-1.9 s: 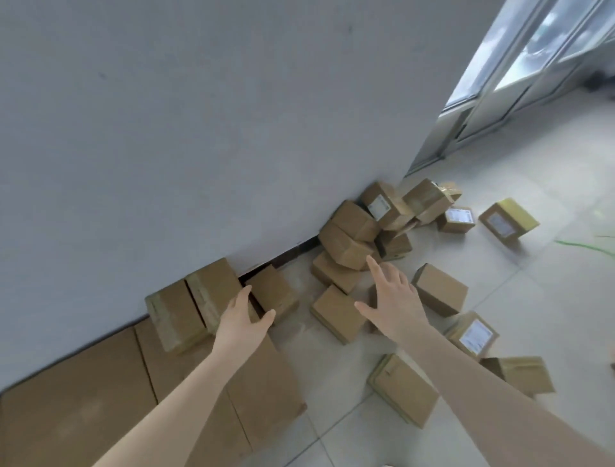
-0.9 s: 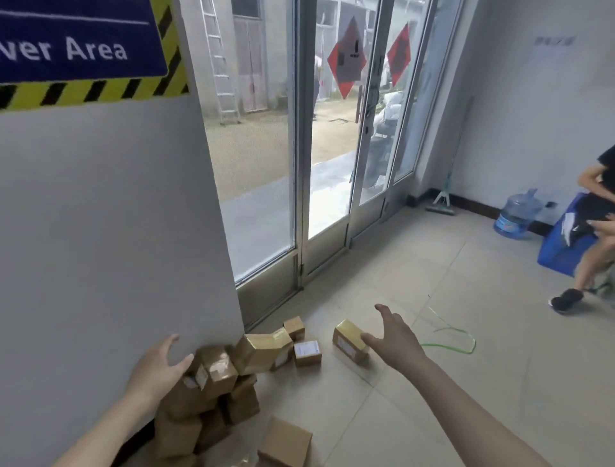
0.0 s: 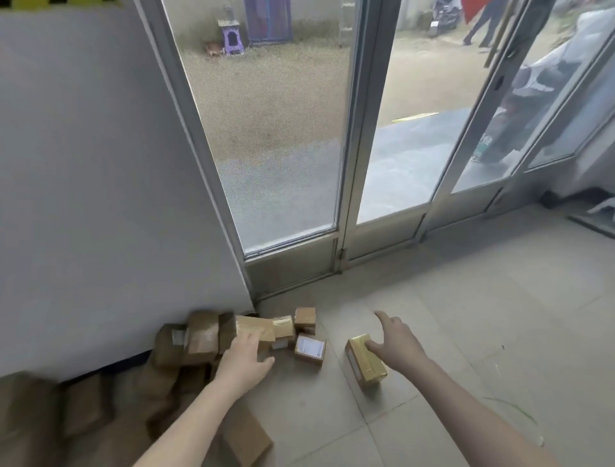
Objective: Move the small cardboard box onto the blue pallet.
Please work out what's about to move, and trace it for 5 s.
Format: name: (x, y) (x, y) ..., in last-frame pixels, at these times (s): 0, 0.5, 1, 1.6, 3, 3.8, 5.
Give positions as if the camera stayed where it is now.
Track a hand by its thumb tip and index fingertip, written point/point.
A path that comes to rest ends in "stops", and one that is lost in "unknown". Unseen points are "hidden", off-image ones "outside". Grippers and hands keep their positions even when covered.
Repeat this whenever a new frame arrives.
long taped cardboard box: (254, 329) (254, 329) (254, 329) (242, 348) outside hidden hidden
labelled box with yellow tape: (365, 360) (365, 360) (365, 360) (367, 361) (200, 328) hidden hidden
left hand: (274, 354)/(264, 326) (280, 320)/(273, 301) (271, 326)/(274, 303) (270, 351)/(273, 327) outside unknown
right hand: (368, 338)/(376, 309) (354, 311)/(359, 300) (340, 324)/(354, 316) (348, 346)/(366, 331) (264, 390)/(194, 316) unknown

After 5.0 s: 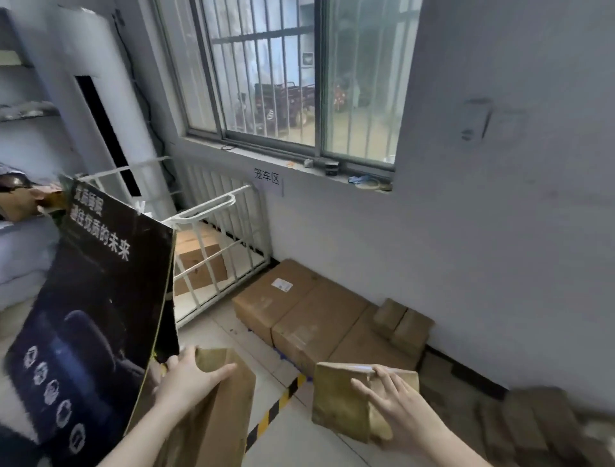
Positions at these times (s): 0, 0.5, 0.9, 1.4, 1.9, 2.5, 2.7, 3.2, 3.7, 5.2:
long taped cardboard box: (216, 414) (321, 304) (347, 306) (375, 338) stops
labelled box with yellow tape: (360, 400) (401, 329) (408, 326) (401, 364) (406, 375) (400, 367) (401, 368) (400, 361) stops
left hand: (238, 358)/(197, 345) (343, 278)/(319, 264) (371, 297)/(355, 282) (391, 330)/(379, 316) (386, 354)/(371, 328) (364, 337)/(366, 332) (363, 338)/(367, 333) (367, 332)/(365, 325) (420, 277)/(424, 274) outside
right hand: (406, 447)/(357, 377) (406, 363)/(403, 324) (405, 334)/(419, 316) (406, 346)/(426, 350) (401, 369)/(412, 381) (397, 366)/(411, 373) (401, 369)/(412, 372) (407, 357)/(419, 364) (457, 296)/(473, 296) unknown

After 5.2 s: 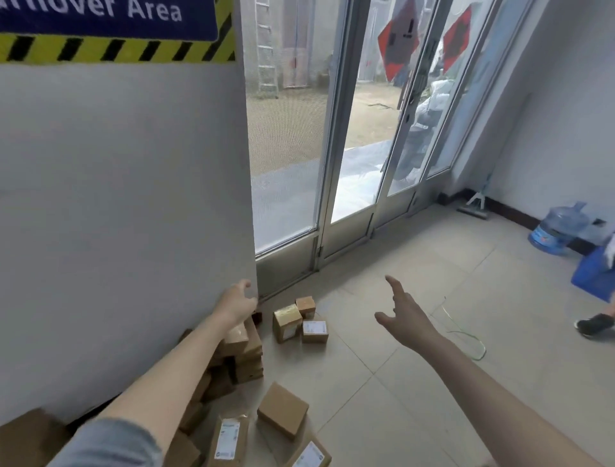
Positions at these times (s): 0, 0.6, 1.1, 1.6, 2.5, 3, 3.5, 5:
plain brown cardboard box: (283, 409) (283, 409) (283, 409) (283, 409) (284, 411) (289, 394) (280, 396) hidden
labelled box with yellow-taped end: (286, 323) (286, 323) (286, 323) (286, 323) (284, 313) (287, 332) (281, 313) outside
left hand: (254, 299)/(250, 282) (319, 248)/(310, 241) (301, 269)/(291, 270) (275, 295)/(265, 302) (285, 380)/(261, 397) (288, 369)/(265, 384) (270, 356)/(238, 393) unknown
right hand: (377, 312)/(387, 275) (397, 252)/(393, 230) (352, 241)/(341, 226) (298, 261)/(289, 252) (286, 315)/(269, 302) (287, 335)/(268, 321) (278, 303)/(258, 285) outside

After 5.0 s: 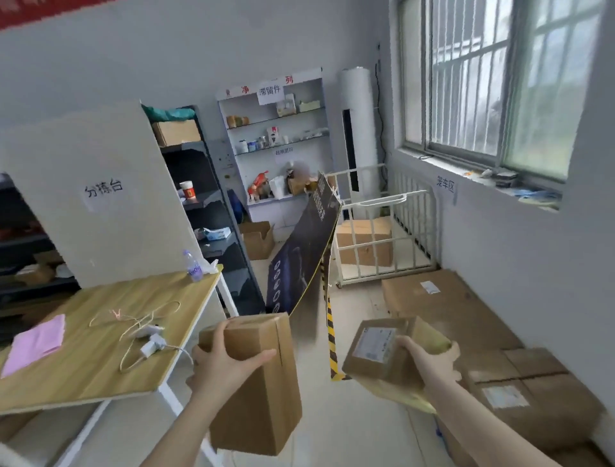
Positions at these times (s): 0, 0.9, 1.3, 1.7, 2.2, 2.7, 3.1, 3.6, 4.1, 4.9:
plain brown cardboard box: (252, 383) (351, 275) (402, 282) (417, 315) (433, 349) (435, 359) stops
labelled box with yellow-taped end: (396, 361) (425, 320) (456, 334) (471, 380) (458, 384) (455, 393) (453, 392) (451, 386) (456, 390) (456, 390)
left hand: (277, 349)/(226, 319) (366, 272)/(356, 262) (417, 284)/(412, 273) unknown
right hand: (400, 339)/(455, 345) (429, 312)/(473, 341) (452, 329)/(495, 367) (457, 377)/(479, 430) (469, 389)/(482, 421) (458, 399)/(472, 424) (458, 402)/(470, 424) (454, 396)/(465, 418) (477, 396)/(499, 426) (520, 389)/(553, 416)

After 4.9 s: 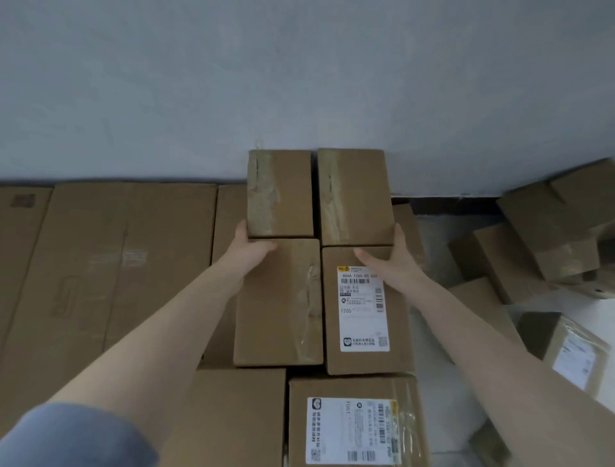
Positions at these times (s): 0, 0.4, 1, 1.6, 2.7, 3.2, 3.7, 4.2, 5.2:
right hand: (355, 249)/(399, 223) (368, 237)/(410, 210) unknown

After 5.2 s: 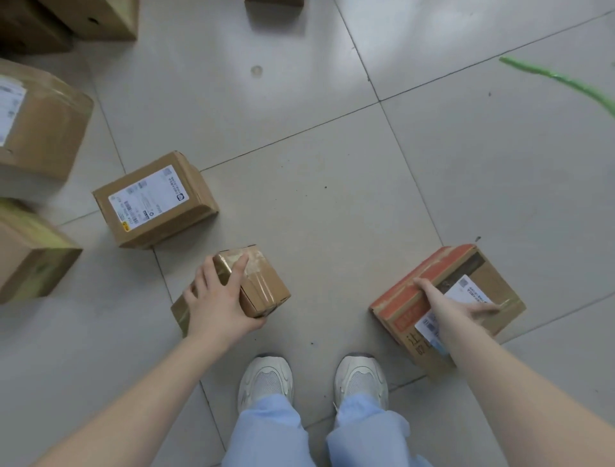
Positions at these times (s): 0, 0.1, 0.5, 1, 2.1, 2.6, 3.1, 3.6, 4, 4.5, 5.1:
small taped cardboard box: (233, 292) (227, 293) (58, 352) hidden hidden hidden outside outside outside outside outside
cardboard box with red side: (448, 308) (438, 313) (313, 231) hidden hidden hidden hidden outside outside outside outside
left hand: (269, 314)/(243, 249) (262, 315)/(235, 250) outside unknown
right hand: (410, 278)/(468, 301) (400, 287)/(485, 298) (152, 249)/(327, 75) unknown

